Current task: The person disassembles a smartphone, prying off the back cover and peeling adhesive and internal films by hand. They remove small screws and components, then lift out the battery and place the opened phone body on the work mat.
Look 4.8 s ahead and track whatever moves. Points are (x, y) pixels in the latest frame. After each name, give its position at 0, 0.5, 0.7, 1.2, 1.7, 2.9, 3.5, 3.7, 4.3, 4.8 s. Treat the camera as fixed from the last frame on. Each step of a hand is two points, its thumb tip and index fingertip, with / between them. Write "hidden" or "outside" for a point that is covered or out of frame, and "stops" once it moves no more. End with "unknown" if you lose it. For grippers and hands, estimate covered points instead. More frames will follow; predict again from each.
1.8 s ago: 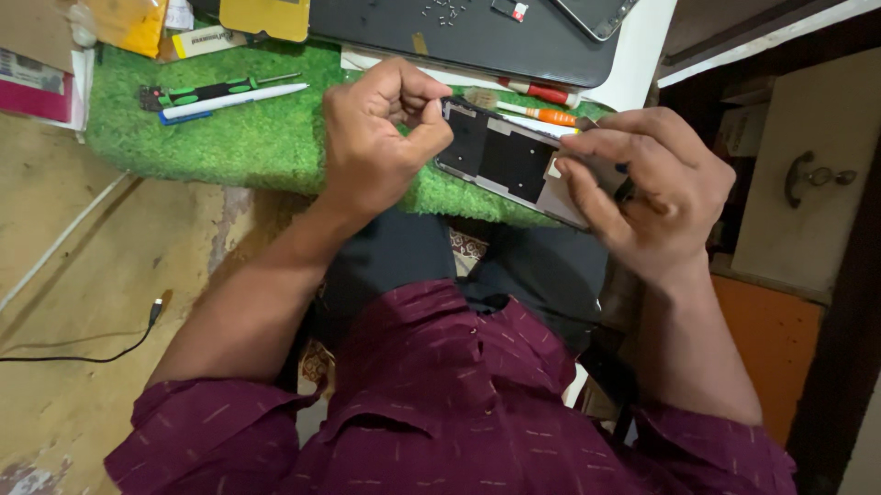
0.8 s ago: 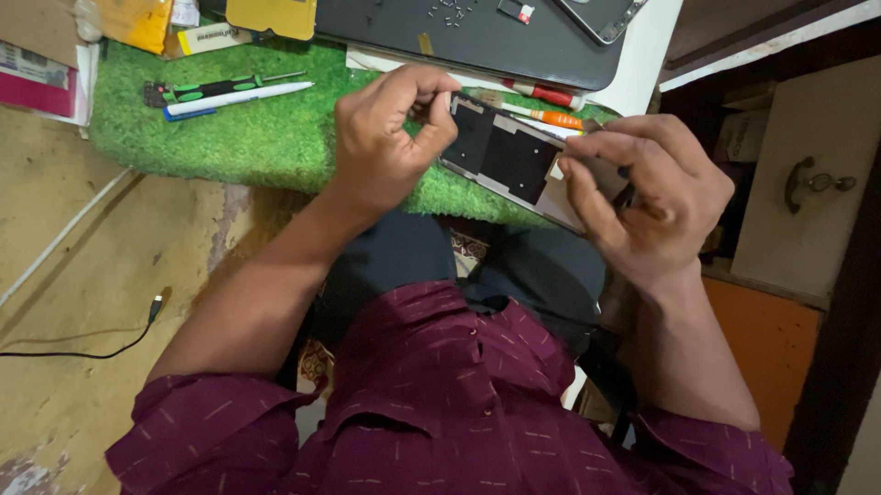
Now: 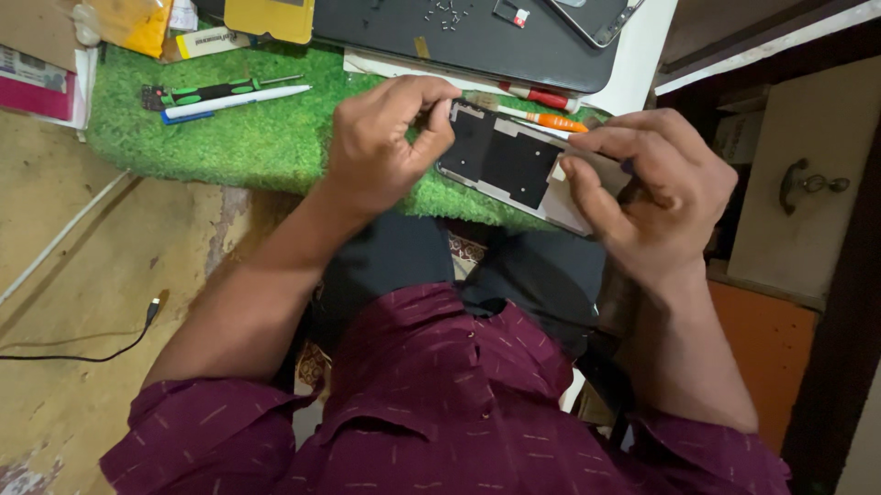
smartphone body frame: (531, 168) (532, 175) (527, 176) (535, 170) (535, 173) (528, 190) (527, 193) (523, 199) (538, 184) (556, 165)
left hand: (448, 101)/(450, 89) (449, 121)/(448, 103) (451, 119)/(445, 109) (456, 122)/(456, 103) (459, 126)/(449, 129) (477, 155)/(446, 151) (453, 156)/(438, 152) (477, 169)/(443, 153) (445, 124)/(433, 142) (467, 118)/(445, 102)
right hand: (568, 154)/(588, 145) (570, 157)/(590, 143) (564, 161)/(580, 148) (573, 149)/(587, 141) (579, 148)/(591, 135) (559, 166)/(574, 147) (556, 169)/(569, 152) (553, 176)/(560, 154) (575, 154)/(586, 135) (595, 141)/(614, 128)

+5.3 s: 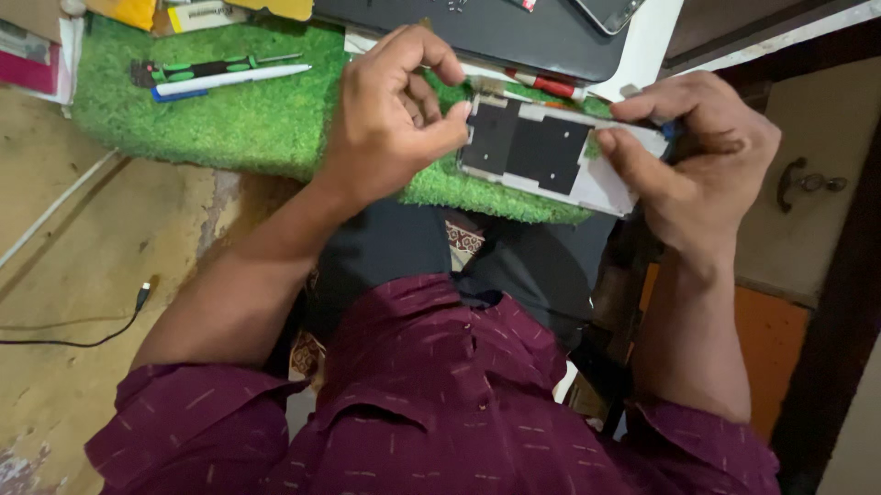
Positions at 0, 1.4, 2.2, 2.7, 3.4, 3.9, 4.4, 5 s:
smartphone body frame: (556, 154) (535, 219) (521, 226) (514, 207) (511, 170) (495, 165) (503, 174) (508, 178)
small metal pry blade: hidden hidden (514, 150) (517, 138) (506, 125) (495, 121) (485, 125) (490, 126)
left hand: (463, 113)/(451, 86) (499, 251)/(527, 138) (500, 268)/(528, 139) (494, 243)/(522, 117) (501, 218)/(511, 104) (495, 213)/(508, 96) (493, 217)/(508, 106) (490, 220)/(507, 109)
right hand: (607, 131)/(629, 112) (569, 149)/(561, 137) (527, 178)/(525, 148) (534, 154)/(531, 147) (515, 140)/(525, 123) (512, 134)/(515, 129) (506, 134)/(504, 121) (508, 129)/(504, 123)

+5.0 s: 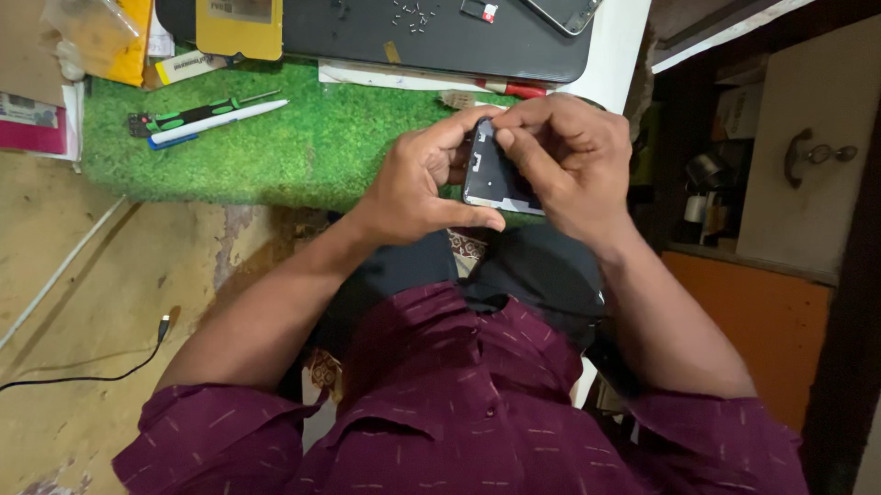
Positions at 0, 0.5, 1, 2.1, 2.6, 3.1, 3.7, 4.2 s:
smartphone body frame: (512, 179) (514, 180) (517, 174) (490, 219) (495, 222) (486, 223) (471, 233) (470, 229)
small metal pry blade: (489, 129) (492, 122) (541, 90) (515, 144) (520, 146) (529, 145) hidden hidden
left hand: (499, 222)/(503, 110) (493, 222)/(504, 109) (490, 212)/(507, 106) (445, 178)/(520, 124) (452, 182)/(521, 129) (463, 161)/(501, 199) (492, 161)/(481, 204) (487, 150)/(520, 187)
right hand: (507, 130)/(503, 124) (508, 125)/(505, 119) (554, 99)/(550, 86) (527, 155)/(526, 146) (534, 150)/(535, 148) (549, 137)/(537, 119) (519, 153)/(527, 147) (524, 151)/(534, 143)

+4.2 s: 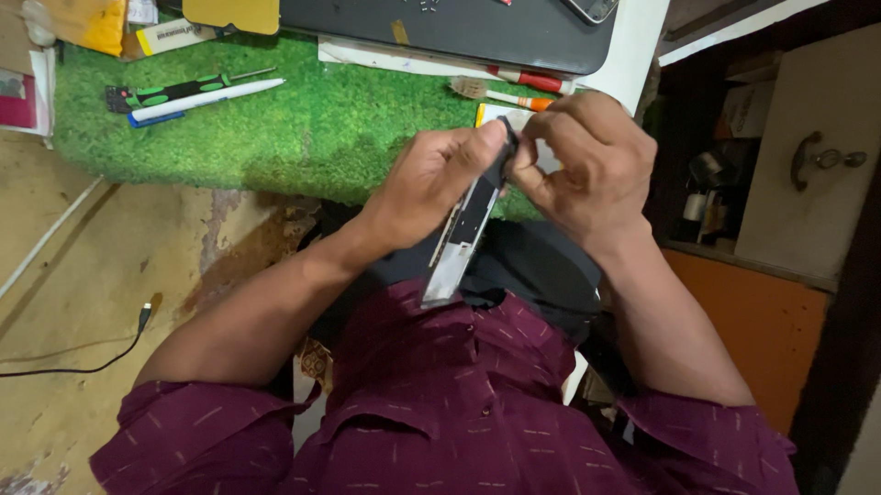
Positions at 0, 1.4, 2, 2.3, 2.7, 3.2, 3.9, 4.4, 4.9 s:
smartphone body frame: (468, 216) (459, 189) (454, 188) (454, 188) (452, 192) stops
small metal pry blade: hidden (519, 114) (512, 112) (512, 112) (509, 112) (499, 116) (502, 106) (500, 115) (491, 117)
left hand: (489, 136)/(521, 175) (446, 106)/(503, 164) (439, 97)/(501, 142) (440, 96)/(503, 142) (443, 99)/(498, 159) (443, 103)/(493, 168) (440, 87)/(498, 140) (445, 100)/(495, 161) (447, 110)/(493, 160)
right hand: (526, 138)/(537, 130) (546, 114)/(534, 101) (543, 115)/(528, 105) (545, 116)/(528, 103) (531, 108)/(520, 108) (514, 109)/(505, 105) (517, 104)/(513, 95) (514, 114)/(510, 106) (502, 126)/(501, 109)

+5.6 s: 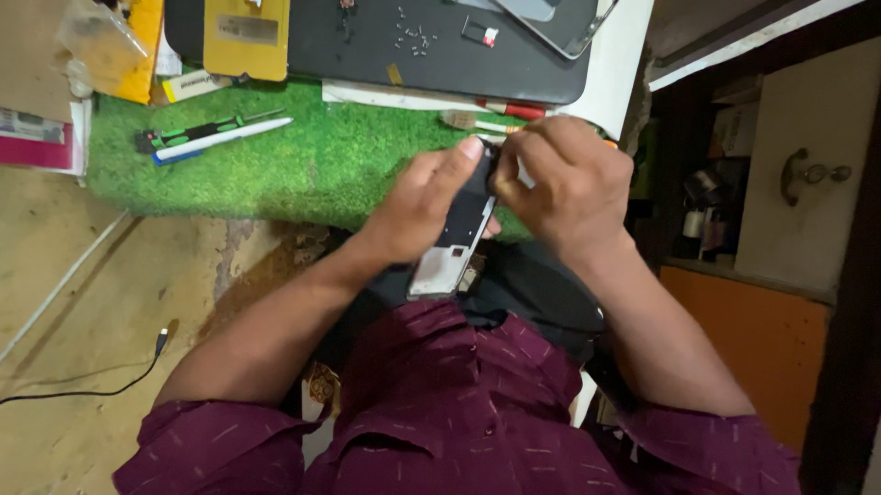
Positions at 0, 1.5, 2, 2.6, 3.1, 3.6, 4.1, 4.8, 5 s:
left hand: (471, 143)/(496, 186) (470, 133)/(473, 150) (471, 131)/(465, 162) (467, 129)/(471, 156) (468, 131)/(455, 167) (468, 129)/(457, 169) (468, 130)/(457, 170) (469, 137)/(468, 158) (468, 130)/(470, 151)
right hand: (510, 152)/(515, 145) (514, 138)/(511, 131) (514, 139)/(511, 130) (515, 143)/(517, 140) (508, 141)/(508, 134) (508, 141)/(506, 133) (512, 137)/(507, 133) (503, 138)/(502, 132) (511, 136)/(517, 119)

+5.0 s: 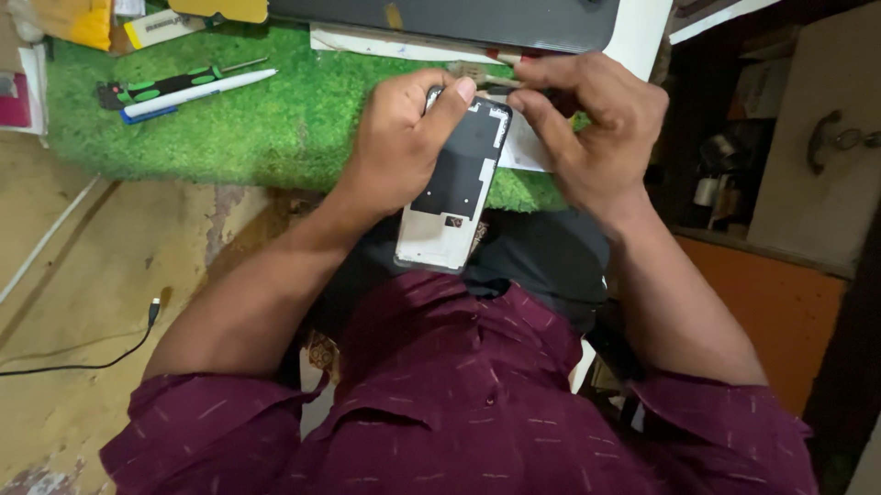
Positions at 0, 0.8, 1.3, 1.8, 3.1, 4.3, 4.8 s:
smartphone body frame: (453, 182) (463, 180) (463, 192) (460, 188) (466, 195) stops
left hand: (469, 85)/(470, 108) (490, 76)/(489, 103) (478, 96)/(485, 98) (481, 94)/(493, 96) (488, 103)/(497, 101) stops
right hand: (514, 92)/(521, 73) (530, 114)/(523, 108) (512, 122)/(506, 113) (520, 118)/(517, 116) (525, 127)/(522, 113) (517, 128)/(514, 121) (517, 134)/(509, 116)

